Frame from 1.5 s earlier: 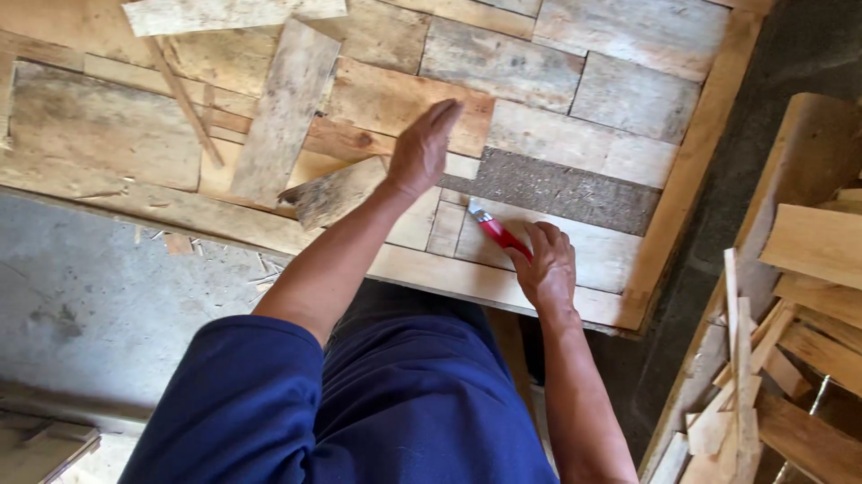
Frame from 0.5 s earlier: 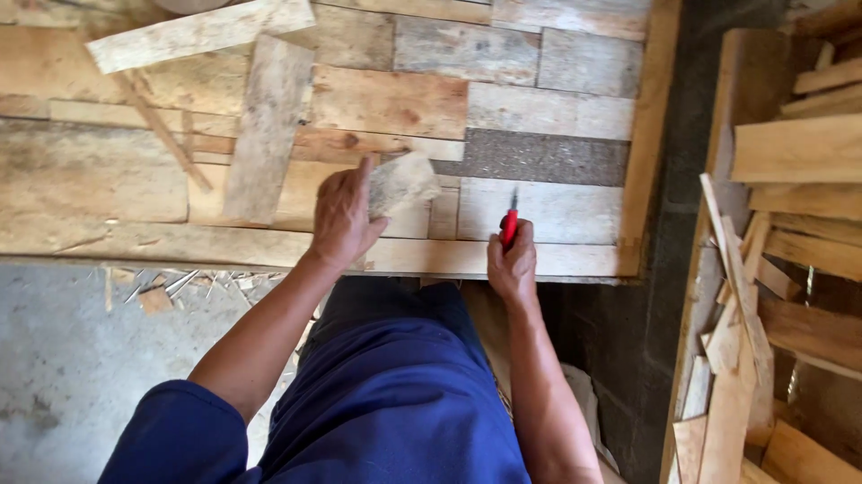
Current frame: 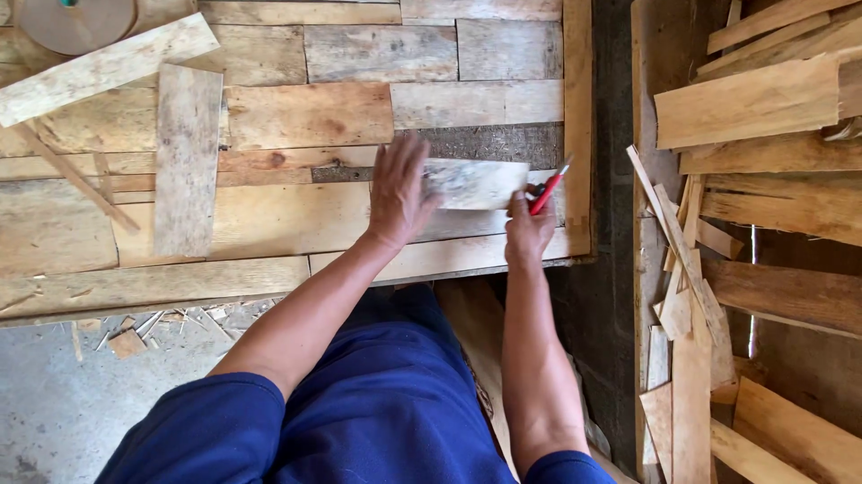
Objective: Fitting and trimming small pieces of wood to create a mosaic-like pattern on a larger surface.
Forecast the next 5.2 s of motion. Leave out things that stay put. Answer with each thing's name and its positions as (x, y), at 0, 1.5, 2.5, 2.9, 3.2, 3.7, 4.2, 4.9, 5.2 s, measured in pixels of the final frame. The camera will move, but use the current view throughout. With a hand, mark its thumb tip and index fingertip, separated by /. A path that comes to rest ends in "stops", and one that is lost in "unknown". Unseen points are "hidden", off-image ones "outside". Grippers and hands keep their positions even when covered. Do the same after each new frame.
red utility knife: (543, 198) (376, 183) (583, 197) (598, 156) (595, 152) stops
short weathered wood piece with jagged dark end: (466, 184) (312, 212) (329, 210) stops
pale gray rectangular wood slat: (187, 161) (184, 135) (499, 149) stops
left hand: (450, 209)/(432, 142) (217, 202)/(122, 170) (462, 175)/(474, 154) (466, 167)/(480, 152) (470, 170)/(483, 148) (471, 153)/(485, 145) (470, 161)/(487, 145) (462, 169)/(466, 144) (456, 159)/(465, 144)
right hand: (516, 190)/(523, 185) (359, 195)/(363, 187) (573, 201)/(579, 197) (586, 160)/(594, 157) (576, 159)/(591, 157) (575, 164)/(586, 157) (574, 167)/(587, 159) stops

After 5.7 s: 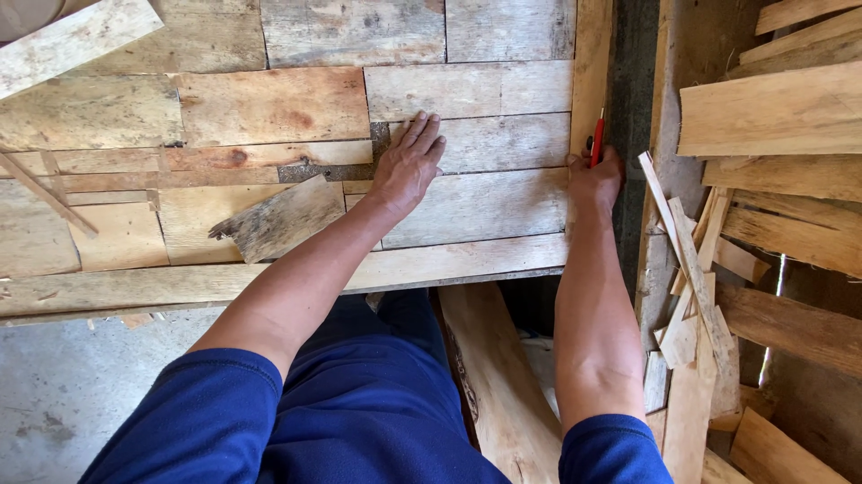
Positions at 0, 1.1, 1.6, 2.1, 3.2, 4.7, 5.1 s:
red utility knife: (597, 144) (497, 215) (443, 248) (469, 242) (482, 148) (464, 198) (479, 183)
short weathered wood piece with jagged dark end: (282, 219) (289, 216) (282, 231) (212, 198) (165, 200) stops
pale gray rectangular wood slat: (480, 144) (478, 154) (478, 154) (478, 154) (484, 145) (463, 158) (448, 128)
left hand: (433, 161)/(443, 139) (293, 251)/(254, 201) (279, 257)/(247, 205) (240, 231)/(165, 197) (381, 156)/(377, 134) (389, 155)/(386, 155) (414, 242)/(380, 153)
right hand: (571, 158)/(588, 153) (481, 216)/(488, 218) (430, 253)/(439, 252) (456, 248)/(464, 248) (487, 159)/(485, 153) (463, 187)/(464, 180) (446, 179)/(451, 184)

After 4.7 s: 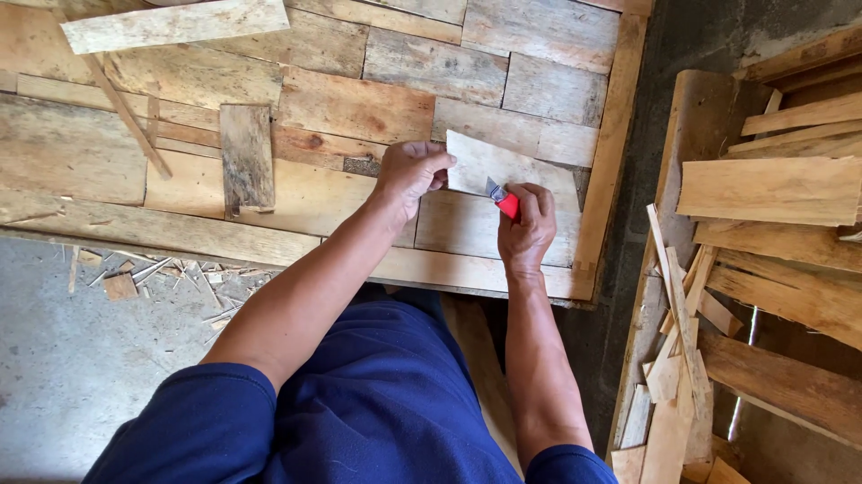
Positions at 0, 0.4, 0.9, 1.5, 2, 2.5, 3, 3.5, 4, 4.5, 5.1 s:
red utility knife: (506, 203) (531, 185) (497, 226) (494, 235) (498, 234) (494, 229) (473, 199) (472, 196) (472, 194) (470, 196) (469, 207)
pale gray rectangular wood slat: (512, 172) (517, 139) (402, 181) (389, 183) stops
left hand: (453, 159)/(449, 160) (466, 226)/(464, 145) (376, 195)/(409, 164) (365, 203)/(398, 169) (367, 194)/(401, 169) (396, 194)/(423, 177) (449, 203)/(453, 188) (448, 204)/(451, 202) (452, 206)/(452, 198) (456, 213)/(451, 202) (453, 203)/(451, 197)
right hand: (507, 196)/(511, 188) (504, 179)/(508, 182) (476, 218)/(483, 211) (483, 242)/(498, 224) (493, 245)/(514, 217) (491, 244)/(504, 213) (471, 217)/(479, 191) (469, 219)/(479, 189) (466, 217)/(480, 185) (464, 220)/(479, 189) (471, 229)/(477, 200)

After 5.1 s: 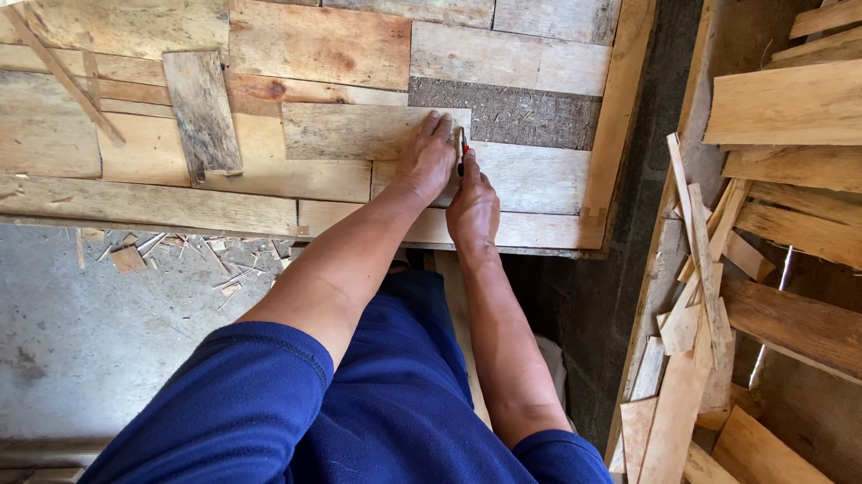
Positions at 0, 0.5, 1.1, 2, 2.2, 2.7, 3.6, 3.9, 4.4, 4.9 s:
red utility knife: (462, 159) (463, 162) (463, 170) (464, 175) (464, 175) (471, 175) (465, 128) (465, 123) (465, 144) (466, 171)
left hand: (446, 154)/(445, 148) (449, 143)/(448, 133) (449, 140)/(446, 137) (448, 136)/(446, 131) (446, 137)/(445, 130) (451, 137)/(447, 133) (452, 141)/(448, 138) (446, 143)/(451, 133) (453, 137)/(448, 118) (448, 143)/(449, 136)
right hand: (465, 184)/(471, 149) (464, 190)/(473, 154) (465, 196)/(473, 162) (465, 206)/(473, 168) (465, 207)/(473, 169) (472, 196)/(482, 163) (465, 149)/(473, 121) (461, 145)/(466, 116) (469, 163)/(467, 139) (470, 198)/(471, 164)

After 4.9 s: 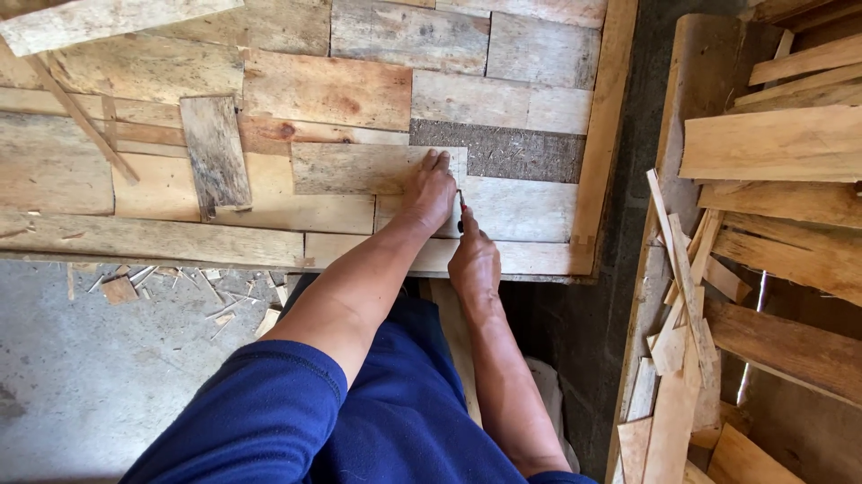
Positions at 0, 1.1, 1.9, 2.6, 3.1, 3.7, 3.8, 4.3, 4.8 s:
red utility knife: (462, 215) (461, 174) (460, 182) (463, 217) (464, 222) (460, 175) stops
left hand: (444, 187)/(444, 180) (449, 188)/(448, 181) (445, 177)/(447, 157) (443, 182)/(443, 160) (444, 184)/(444, 174) (444, 187)/(443, 173) (445, 186)/(443, 169) (446, 186)/(444, 187) (440, 182)/(446, 159)
right hand: (466, 240)/(467, 208) (461, 197)/(470, 167) (466, 202)/(464, 175) (466, 241)/(467, 213) (468, 246)/(470, 215) (459, 193)/(468, 169) (461, 192)/(468, 168) (461, 193)/(469, 167) (459, 196)/(460, 164)

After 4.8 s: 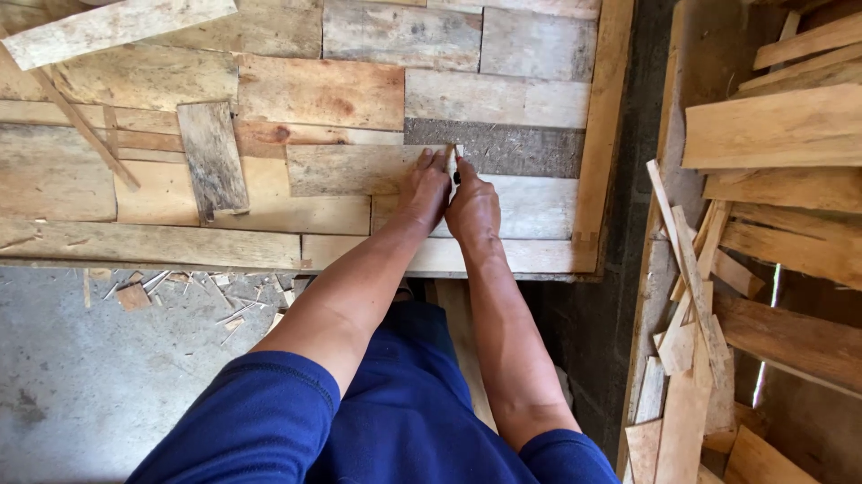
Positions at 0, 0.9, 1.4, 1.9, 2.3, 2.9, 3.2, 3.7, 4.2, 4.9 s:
red utility knife: (458, 169) (461, 187) (466, 204) (467, 207) (466, 207) (465, 212) (466, 215) (528, 184) (531, 206) (531, 206)
thin pale wood sliver: hidden hidden hidden hidden hidden (462, 159) (462, 159) (462, 159) (467, 163) (485, 189)
left hand: (442, 180)/(448, 156) (445, 175)/(446, 168) (448, 169)/(445, 150) (447, 176)/(445, 163) (448, 177)/(445, 168) (447, 172)/(443, 153) (445, 170)/(441, 150) (443, 179)/(446, 172) (380, 195)/(378, 143) (375, 193)/(374, 135)
right hand: (461, 194)/(462, 161) (465, 208)/(462, 175) (472, 230)/(470, 194) (471, 228)/(471, 198) (469, 236)/(471, 200) (470, 244)/(471, 207) (472, 242)/(473, 208) (518, 221)/(538, 178) (468, 191)/(477, 170) (484, 204)/(485, 201)

